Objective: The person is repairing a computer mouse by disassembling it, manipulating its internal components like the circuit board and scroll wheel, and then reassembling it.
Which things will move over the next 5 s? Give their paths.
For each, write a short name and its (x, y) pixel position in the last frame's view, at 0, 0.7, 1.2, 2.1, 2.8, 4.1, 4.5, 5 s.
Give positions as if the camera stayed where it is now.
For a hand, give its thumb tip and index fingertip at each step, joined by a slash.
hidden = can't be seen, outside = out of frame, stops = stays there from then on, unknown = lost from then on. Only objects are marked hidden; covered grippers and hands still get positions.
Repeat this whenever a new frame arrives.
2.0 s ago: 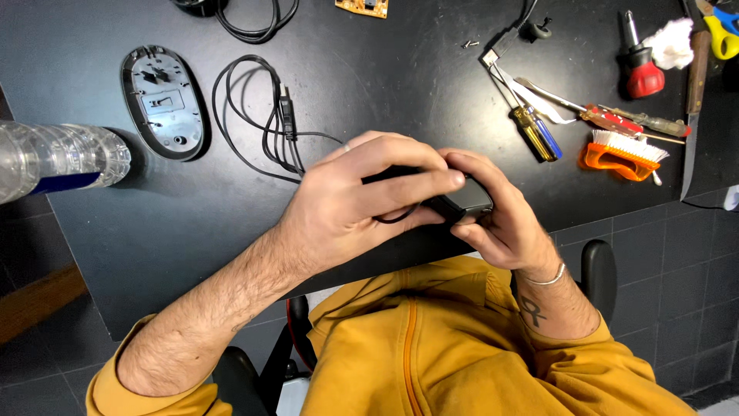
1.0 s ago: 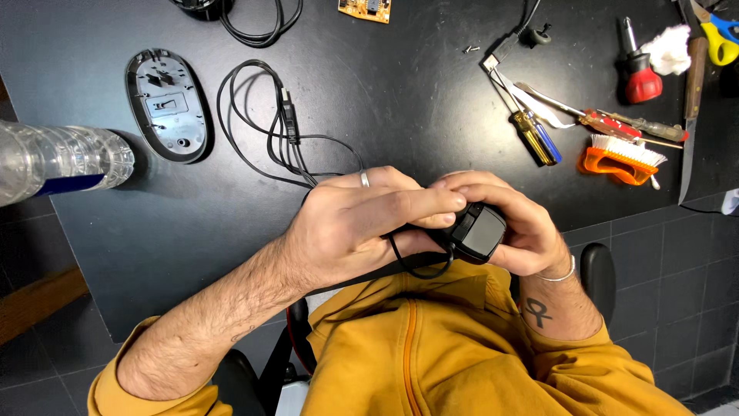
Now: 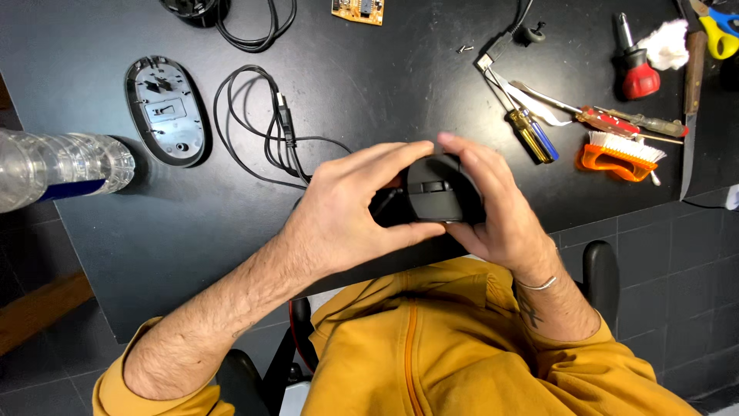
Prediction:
black wired computer mouse: (440, 190) (465, 181) (444, 185) (431, 191) (452, 192) (440, 211) (453, 213) (459, 216)
left hand: (442, 228)/(431, 147) (428, 190)/(433, 173) (445, 216)/(437, 139) (422, 213)/(432, 136) (441, 219)/(439, 177) (438, 228)/(444, 179) (446, 236)/(457, 193) (425, 186)/(445, 192)
right hand: (442, 212)/(462, 155) (470, 194)/(502, 165) (455, 188)/(479, 170) (454, 198)/(468, 180) (476, 206)/(500, 193) (466, 247)/(453, 246) (454, 236)/(480, 195) (457, 240)/(479, 226)

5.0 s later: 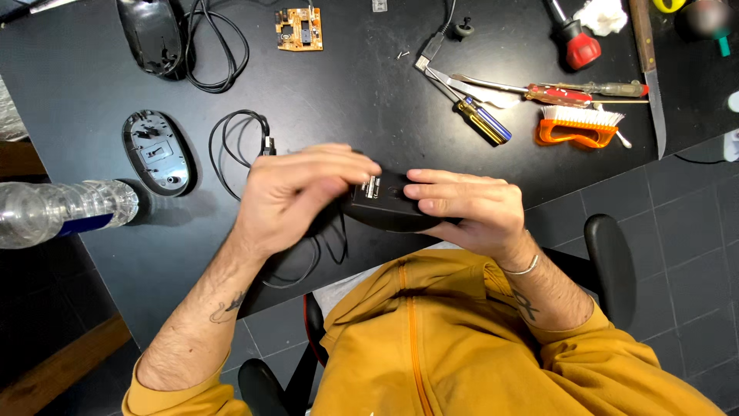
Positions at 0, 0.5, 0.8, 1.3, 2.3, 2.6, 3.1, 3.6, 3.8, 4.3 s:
black wired computer mouse: (393, 201) (386, 180) (364, 158) (332, 136) (306, 127) (309, 128) (333, 135) (338, 141) stops
tiny metal screw: (406, 52) (406, 52) (406, 52) (406, 52) (401, 54) (397, 88) (389, 157) (376, 155) (376, 159) (377, 162)
left hand: (346, 177)/(369, 180) (385, 210)/(390, 212) (378, 164)/(379, 152) (361, 160)/(333, 123) (336, 147)/(311, 120) (338, 148)/(315, 122) (356, 168)/(328, 141) (361, 173)/(334, 142) (364, 172)/(336, 141) (366, 174)/(337, 144)
right hand: (406, 224)/(418, 208) (407, 206)/(412, 221) (409, 207)/(405, 218) (451, 202)/(446, 204) (413, 45)/(409, 51) (415, 45)/(422, 55) (393, 162)/(395, 156) (387, 156)/(379, 160) stops

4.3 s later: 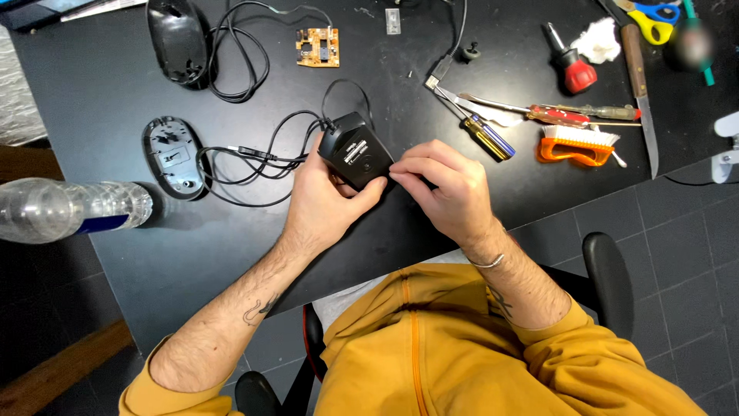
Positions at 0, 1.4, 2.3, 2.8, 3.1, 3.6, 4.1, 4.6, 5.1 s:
black wired computer mouse: (357, 151) (356, 152) (337, 140) (333, 137) stops
blue and yellow handled screwdriver: (478, 127) (478, 127) (475, 124) (440, 187) (435, 186) (430, 190) (426, 185) stops
tiny metal screw: (390, 170) (391, 168) (374, 156) (367, 153) stops
left hand: (379, 181)/(352, 152) (379, 180)/(351, 151) (366, 163)/(332, 137) (363, 161)/(329, 137) stops
right hand: (395, 164)/(396, 168) (400, 163)/(395, 167) (475, 132)/(482, 120) (434, 185)/(435, 173) (420, 190)/(427, 163) (424, 183)/(419, 185) (424, 176)/(416, 181) stops

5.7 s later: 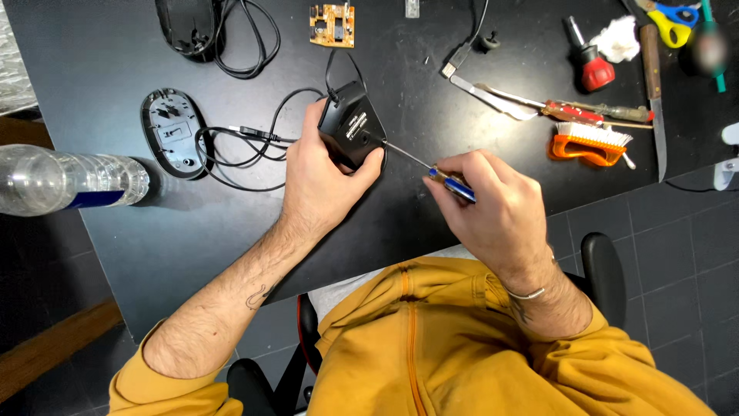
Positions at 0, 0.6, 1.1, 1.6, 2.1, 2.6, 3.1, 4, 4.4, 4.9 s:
black wired computer mouse: (351, 128) (354, 129) (355, 131) (352, 127) (354, 130) (358, 136) (357, 142) (362, 149) (361, 148) (347, 134)
blue and yellow handled screwdriver: (440, 177) (437, 176) (437, 177) (436, 174) (439, 172) (439, 176) (439, 184) (438, 189) (434, 186) (423, 193)
left hand: (377, 155)/(339, 109) (378, 157)/(341, 112) (380, 158)/(345, 109) (377, 155)/(345, 108) (377, 155)/(344, 114) (376, 157)/(349, 115) (377, 160)/(349, 122) (377, 164)/(355, 123) (373, 161)/(358, 121) (372, 151)/(377, 113)
right hand: (434, 176)/(441, 162) (435, 182)/(447, 171) (431, 182)/(447, 173) (427, 178)/(445, 169) (429, 178)/(444, 168) (425, 181)/(444, 172) (428, 188)/(446, 178) (426, 188)/(442, 178) (421, 183)/(428, 192) (421, 196)/(419, 189)

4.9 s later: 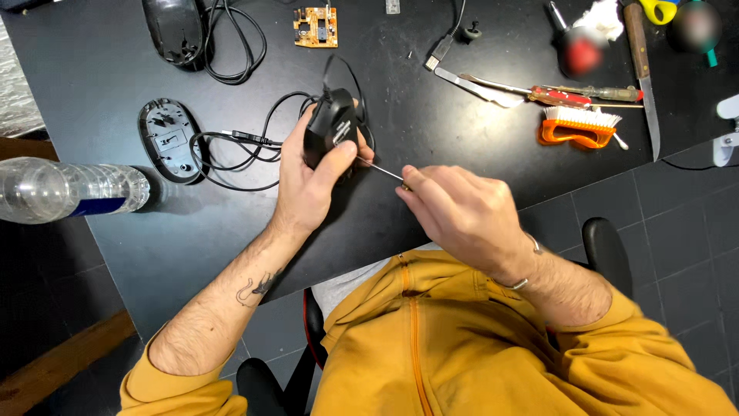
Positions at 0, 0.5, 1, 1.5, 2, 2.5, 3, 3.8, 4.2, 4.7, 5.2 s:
black wired computer mouse: (331, 129) (327, 130) (331, 132) (325, 142) (328, 135) (342, 147) (336, 145) (347, 159) (344, 164) (361, 169) (377, 163)
blue and yellow handled screwdriver: (410, 183) (403, 177) (406, 180) (401, 179) (405, 175) (412, 181) (410, 182) (421, 187) (421, 184) (420, 182) (510, 183)
left hand: (357, 145)/(360, 108) (350, 140)/(351, 114) (353, 140)/(348, 109) (345, 157)/(337, 110) (348, 148)/(343, 110) (356, 166)/(354, 114) (354, 166)/(350, 114) (362, 177)/(358, 123) (360, 178)/(358, 126) (369, 185)/(371, 127) (375, 171)/(363, 116)
right hand: (408, 186)/(405, 179) (389, 178)/(383, 173) (399, 187)/(398, 180) (395, 159)/(391, 172) (393, 177)/(380, 165) (405, 170)/(388, 169) (402, 183)/(402, 164) (408, 189)/(420, 175) (403, 185)/(408, 183) (407, 185)/(408, 188) (450, 188)/(456, 176)

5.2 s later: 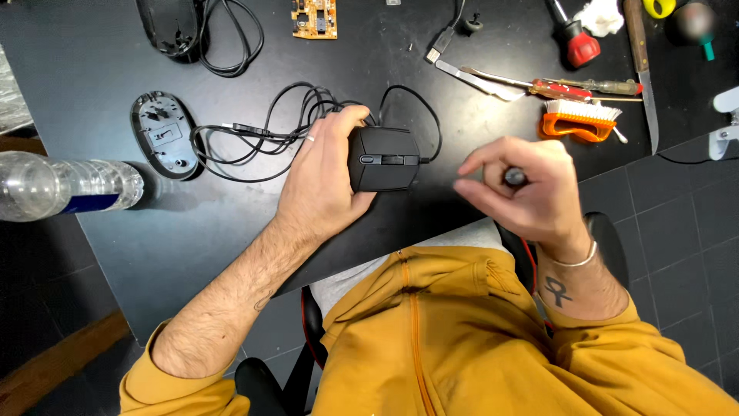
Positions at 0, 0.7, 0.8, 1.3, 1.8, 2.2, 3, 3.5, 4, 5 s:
black wired computer mouse: (379, 158) (383, 171) (384, 171) (359, 139) (309, 115) (307, 117) (313, 120) (319, 117) (342, 123) (349, 124)
blue and yellow handled screwdriver: (514, 177) (457, 189) (461, 193) (509, 168) (466, 99) (434, 53) (441, 53) (439, 92) (417, 135) (411, 136)
tiny metal screw: (410, 46) (410, 46) (410, 46) (410, 46) (410, 46) (408, 53) (405, 67) (379, 115) (361, 152) (361, 157)
left hand: (377, 167)/(366, 110) (371, 158)/(380, 121) (373, 158)/(381, 120) (361, 158)/(335, 92) (266, 90)/(341, 97) (259, 93)/(340, 96) (270, 92)/(347, 96) (282, 91)/(350, 96) (325, 115)/(352, 97) (336, 119)/(343, 88)
right hand: (453, 183)/(460, 170) (421, 166)/(413, 175) (422, 169)/(416, 174) (483, 157)/(491, 172) (448, 95)/(446, 85) (417, 56)/(413, 46) (415, 66)/(420, 66) (383, 108)/(382, 111) (360, 146)/(363, 151) (363, 147)/(365, 148)

